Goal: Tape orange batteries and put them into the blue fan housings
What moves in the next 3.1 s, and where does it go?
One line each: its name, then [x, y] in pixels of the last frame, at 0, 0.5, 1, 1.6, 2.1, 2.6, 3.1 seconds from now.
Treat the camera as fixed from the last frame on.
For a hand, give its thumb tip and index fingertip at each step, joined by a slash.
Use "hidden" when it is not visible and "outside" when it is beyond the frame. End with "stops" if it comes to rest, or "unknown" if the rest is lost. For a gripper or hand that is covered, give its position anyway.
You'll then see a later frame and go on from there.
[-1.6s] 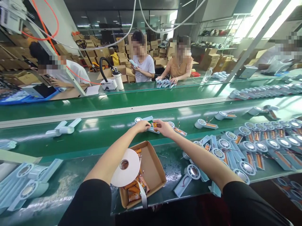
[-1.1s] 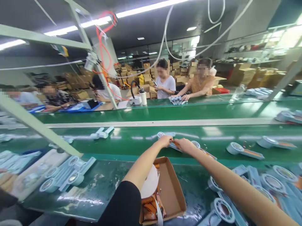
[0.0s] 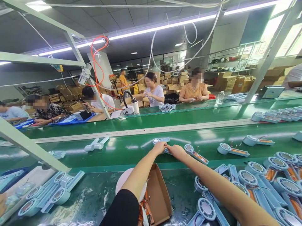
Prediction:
white tape roll: [130, 183] [130, 183] [130, 183] [130, 183] [123, 189] [94, 207] [104, 216]
blue fan housing: [167, 151] [167, 150] [173, 149] [174, 150] [174, 155] stops
left hand: [169, 148]/[167, 146] [171, 148]/[170, 146] [174, 148]/[172, 146] [169, 157]/[171, 148] [129, 205]/[128, 186] [115, 221]/[109, 199] outside/[116, 210]
right hand: [170, 151]/[167, 148] [169, 152]/[170, 151] [175, 151]/[172, 148] [178, 151]/[176, 151] outside [139, 204]/[144, 198] [139, 197]/[143, 178]

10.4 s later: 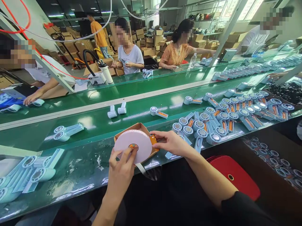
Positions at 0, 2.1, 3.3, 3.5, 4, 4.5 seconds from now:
white tape roll: [133, 147] [126, 152] [126, 150] [123, 151] [107, 155] [112, 156]
orange battery: [153, 139] [150, 106] [153, 112] stops
blue fan housing: [122, 108] [146, 112] [148, 110] stops
left hand: [130, 158]/[136, 148] [148, 115]/[147, 113] [134, 148]/[136, 139] [124, 164]/[127, 152] [109, 173]/[107, 160] [120, 171]/[113, 159]
right hand: [151, 144]/[147, 133] [149, 110]/[148, 106] [152, 120]/[149, 117] [148, 137]/[146, 137] [135, 222]/[144, 220] [130, 140]/[134, 142]

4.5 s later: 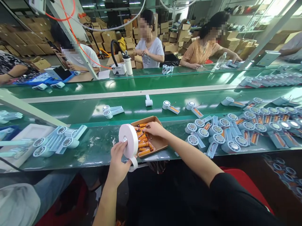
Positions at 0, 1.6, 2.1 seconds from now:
white tape roll: [128, 140] hidden [149, 128]
orange battery: [143, 126] [211, 133] [208, 129]
blue fan housing: [149, 101] [149, 101] [157, 101]
right hand: [143, 130]/[146, 132] [209, 132]/[209, 125] [207, 130]/[209, 123]

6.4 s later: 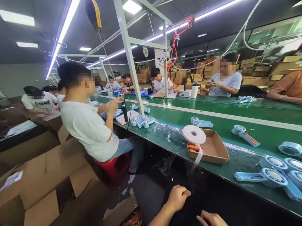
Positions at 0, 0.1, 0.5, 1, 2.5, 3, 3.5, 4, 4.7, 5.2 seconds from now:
white tape roll: [194, 134] [194, 134] [195, 133] [180, 129] [191, 141] [195, 145] [192, 134] [197, 132] stops
orange battery: hidden hidden hidden hidden [219, 123] [243, 125] [268, 128] outside [267, 117] [254, 125]
blue fan housing: [202, 124] [202, 124] [202, 124] [202, 124] [202, 124] [202, 124] [202, 124] [231, 125] [235, 131] [238, 135]
left hand: [193, 191]/[194, 201] [195, 190]/[196, 197] [193, 145]/[198, 137] [180, 142]/[177, 132] [185, 151]/[191, 146] [201, 165]/[195, 147] [193, 148]/[192, 138] [232, 131]/[228, 128] unknown

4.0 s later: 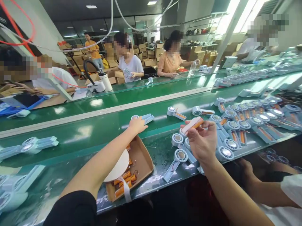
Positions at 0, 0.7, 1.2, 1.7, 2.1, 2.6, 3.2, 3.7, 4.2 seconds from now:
white tape roll: [116, 164] [116, 164] [116, 164] [116, 164] [116, 164] [98, 172] [87, 195] [102, 190] [99, 196]
orange battery: [193, 126] [161, 112] [157, 118] [155, 124] [156, 125] [158, 128] stops
blue fan housing: [145, 121] [150, 123] [154, 125] [154, 125] [156, 120] [154, 131] stops
right hand: [190, 127]/[202, 126] [156, 117]/[155, 107] [156, 124]/[154, 118] [155, 129]/[153, 124] [157, 121]/[159, 122] [110, 204]/[121, 201] [133, 152]/[124, 152] [135, 159]/[135, 158] [142, 158]/[140, 159]

